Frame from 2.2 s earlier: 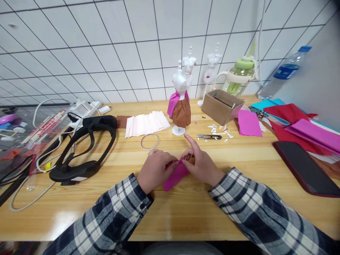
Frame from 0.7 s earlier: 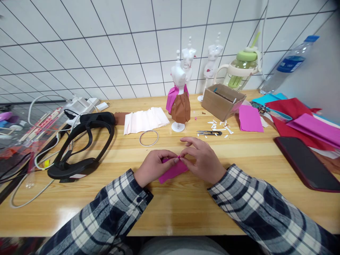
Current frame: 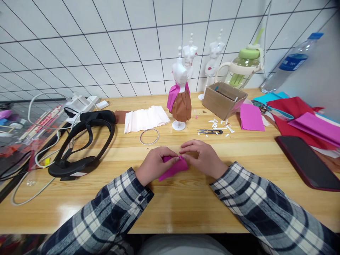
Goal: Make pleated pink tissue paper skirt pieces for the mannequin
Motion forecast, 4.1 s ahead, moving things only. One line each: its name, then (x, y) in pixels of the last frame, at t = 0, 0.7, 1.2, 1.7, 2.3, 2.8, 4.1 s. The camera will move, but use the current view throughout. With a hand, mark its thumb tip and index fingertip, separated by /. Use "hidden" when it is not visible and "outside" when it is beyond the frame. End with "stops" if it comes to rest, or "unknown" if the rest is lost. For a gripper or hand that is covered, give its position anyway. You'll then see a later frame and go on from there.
pleated pink tissue paper piece: (174, 167) (177, 162) (177, 161) (177, 161) (178, 160) (178, 162) (179, 143)
left hand: (179, 158)/(181, 158) (172, 156)/(176, 155) (171, 155)/(174, 155) (171, 154)/(174, 156) (171, 154)/(175, 152) (168, 157)/(172, 158) (166, 148)/(166, 139)
right hand: (183, 155)/(180, 153) (186, 151)/(185, 152) (189, 154)/(183, 153) (191, 153)/(186, 154) (191, 154)/(187, 157) (192, 157)/(190, 159) (193, 145)/(193, 146)

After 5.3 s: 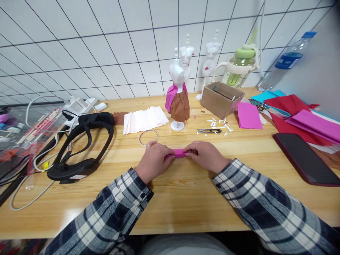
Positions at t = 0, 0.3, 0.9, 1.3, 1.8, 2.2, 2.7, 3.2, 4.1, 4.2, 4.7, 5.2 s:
left hand: (174, 156)/(174, 157) (172, 157)/(173, 158) (173, 154)/(173, 155) (173, 154)/(173, 152) (176, 158)/(176, 156) (175, 155)/(176, 156) (172, 153)/(173, 155) (175, 158)/(176, 159) (172, 159)/(173, 158) (170, 156)/(173, 157) (167, 162)/(173, 160) (166, 155)/(173, 156)
right hand: (187, 154)/(183, 153) (188, 155)/(185, 156) (191, 155)/(189, 156) (190, 153)/(188, 155) (188, 155)/(185, 153) (187, 152)/(186, 153) (186, 150)/(184, 143) (187, 156)/(184, 155) (191, 154)/(187, 154) (192, 154)/(188, 154) (199, 157)/(192, 161) (195, 148)/(187, 147)

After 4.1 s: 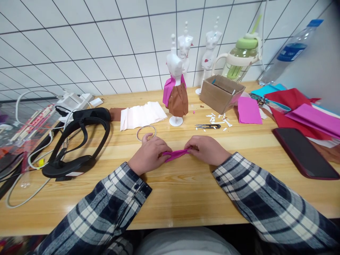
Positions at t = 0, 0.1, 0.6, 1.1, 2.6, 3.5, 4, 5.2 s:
pleated pink tissue paper piece: (176, 154) (177, 153) (179, 153) (181, 150) (176, 143) stops
thin roll of double-sided tape: (146, 133) (146, 133) (146, 133) (146, 133) (170, 139) (167, 145) (167, 148) (148, 131)
left hand: (170, 155)/(171, 154) (168, 152)/(171, 153) (165, 158)/(171, 156) (164, 151)/(171, 152) (170, 151)/(172, 149) (173, 159)/(180, 155) (174, 157)/(176, 162) (173, 158)/(176, 159)
right hand: (189, 150)/(186, 150) (190, 150)/(187, 150) (197, 153)/(190, 156) (193, 143)/(185, 142) (178, 154)/(177, 133) (180, 154)/(184, 154) (178, 153)/(177, 155) (176, 155)/(179, 156)

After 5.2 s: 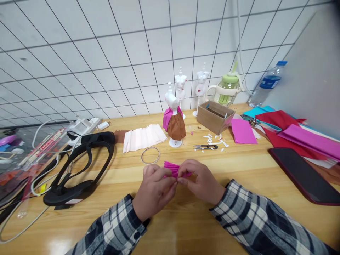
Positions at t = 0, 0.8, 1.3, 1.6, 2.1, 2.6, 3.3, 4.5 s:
small white tape backing strip: hidden (177, 167) (177, 167) (177, 170) (175, 171) (174, 176) hidden (174, 177)
left hand: (173, 183)/(177, 184) (172, 189)/(182, 171) (178, 190)/(183, 171) (174, 181)/(181, 175) (171, 176)/(179, 173) (172, 177)/(175, 181) (173, 178)/(177, 182) (175, 179)/(178, 183)
right hand: (177, 180)/(179, 181) (181, 172)/(178, 169) (181, 174)/(178, 173) (179, 173)/(178, 175) (178, 175)/(174, 174) (177, 181)/(173, 180) (177, 180)/(174, 178) (176, 178)/(174, 178)

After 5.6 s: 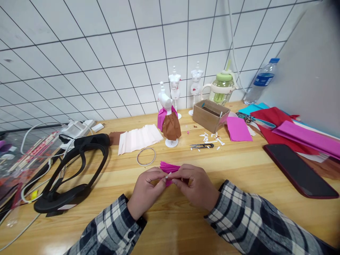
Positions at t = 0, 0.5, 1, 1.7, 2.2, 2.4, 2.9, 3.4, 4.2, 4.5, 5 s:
pleated pink tissue paper piece: (170, 169) (170, 169) (170, 169) (170, 169) (170, 169) (170, 169) (170, 169) (171, 175) (170, 182) (171, 185) (168, 187)
small white tape backing strip: (169, 176) (171, 180) (187, 166) (201, 136) hidden hidden hidden hidden hidden hidden hidden
left hand: (168, 177)/(172, 183) (170, 182)/(173, 186) (171, 182)/(177, 184) (169, 185)/(174, 187) (170, 185)/(176, 184) (170, 185)/(175, 184) (173, 185)/(181, 180) (170, 179)/(173, 166) (173, 182)/(177, 182) (173, 181)/(175, 186) (175, 181)/(179, 184)
right hand: (174, 181)/(167, 179) (175, 181)/(172, 181) (184, 163)/(189, 165) (205, 141)/(204, 136) (176, 175)/(173, 173) (174, 179)/(173, 178) (176, 178)/(179, 180) (186, 172)/(180, 147) (180, 181)/(171, 156) (177, 180)/(176, 177) (180, 180)/(177, 179)

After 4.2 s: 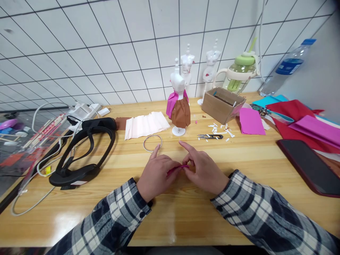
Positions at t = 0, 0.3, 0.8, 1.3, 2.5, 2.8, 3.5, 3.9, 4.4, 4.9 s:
left hand: (179, 169)/(182, 168) (179, 167)/(180, 172) (182, 167)/(185, 171) (181, 164)/(179, 168) (181, 169)/(182, 170) (181, 169)/(183, 163) (171, 163)/(173, 163) (170, 163)/(173, 165) (170, 164)/(174, 167) (170, 169)/(173, 169)
right hand: (186, 168)/(179, 143) (185, 166)/(183, 163) (186, 167)/(183, 166) (185, 167)/(179, 166) (186, 164)/(182, 163) (186, 166)/(185, 166) (190, 159)/(189, 160) (192, 162)/(189, 162) (197, 164)/(192, 167) (198, 158)/(190, 157)

